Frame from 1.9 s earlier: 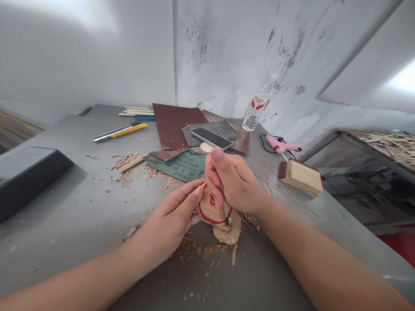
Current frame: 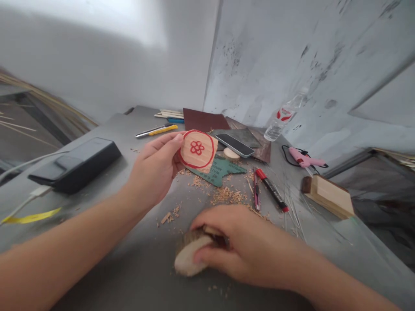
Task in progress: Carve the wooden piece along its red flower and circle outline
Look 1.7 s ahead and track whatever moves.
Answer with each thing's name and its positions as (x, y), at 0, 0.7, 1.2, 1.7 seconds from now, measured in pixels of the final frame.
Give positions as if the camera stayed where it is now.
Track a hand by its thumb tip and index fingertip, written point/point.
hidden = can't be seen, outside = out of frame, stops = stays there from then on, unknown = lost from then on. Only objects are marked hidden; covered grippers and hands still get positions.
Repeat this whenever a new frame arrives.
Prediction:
plain round wood slice with bark edge: (193, 254) (208, 198) (217, 216) (237, 261)
wood-handled carving chisel: (213, 232) (226, 202) (230, 207) (245, 225)
right hand: (199, 256)/(193, 240) (213, 205)/(217, 200) (229, 223)/(231, 216) (241, 270)/(240, 244)

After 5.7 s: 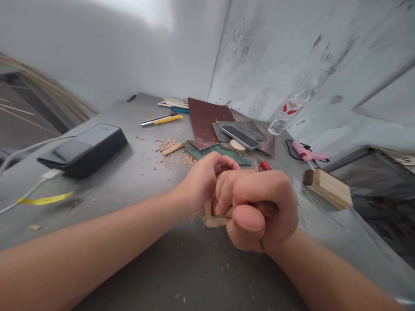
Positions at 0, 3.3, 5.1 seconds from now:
wooden piece with red flower and circle outline: (212, 204) (218, 190) hidden
wood-handled carving chisel: (250, 210) (249, 201) (245, 223)
left hand: (226, 160)/(238, 169) (217, 158)/(227, 165) unknown
right hand: (235, 225)/(238, 216) (241, 203)/(222, 207) (203, 229)/(241, 232)

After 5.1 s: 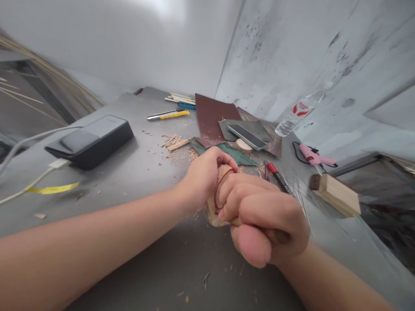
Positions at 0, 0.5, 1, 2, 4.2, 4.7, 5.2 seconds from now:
wooden piece with red flower and circle outline: hidden (221, 185) (220, 186) (220, 184) (218, 190) (215, 197) (225, 174)
wood-handled carving chisel: (259, 229) (258, 221) (257, 213) (256, 215) hidden (254, 206) (232, 209)

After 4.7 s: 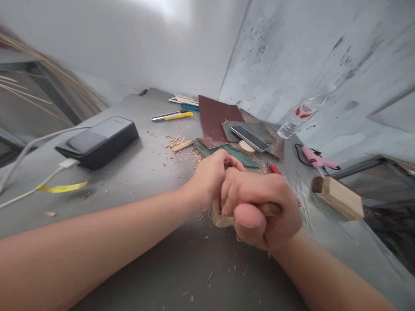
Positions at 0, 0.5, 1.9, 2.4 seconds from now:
wooden piece with red flower and circle outline: (219, 199) (229, 175) (223, 189) (226, 183)
wood-handled carving chisel: (261, 208) (240, 210) (251, 191) (253, 191)
left hand: (231, 160)/(241, 171) (232, 160)/(240, 170) (226, 158)/(235, 167) (227, 153)/(236, 162)
right hand: (222, 225)/(229, 218) (210, 214)/(227, 219) (236, 186)/(236, 195) (267, 167)/(258, 175)

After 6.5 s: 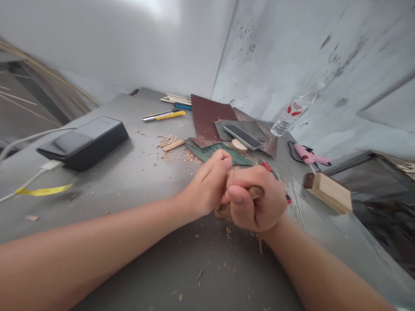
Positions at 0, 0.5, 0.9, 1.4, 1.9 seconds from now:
wooden piece with red flower and circle outline: (224, 196) (215, 182) (221, 190) (224, 189) (216, 181)
plain round wood slice with bark edge: (224, 213) (224, 213) (224, 213) (224, 213) (208, 209)
wood-handled carving chisel: (259, 191) (255, 182) (271, 195) (270, 182) (234, 204)
left hand: (228, 157)/(224, 170) (224, 155)/(224, 162) (234, 160)/(230, 172) (236, 160)/(233, 173) (224, 149)/(228, 161)

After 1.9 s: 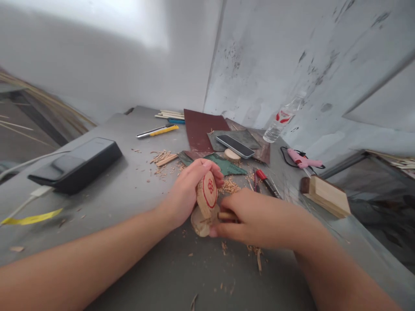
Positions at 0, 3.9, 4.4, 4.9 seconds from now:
wooden piece with red flower and circle outline: (207, 194) (213, 206) stops
left hand: (213, 161)/(218, 173) (221, 176)/(225, 186) stops

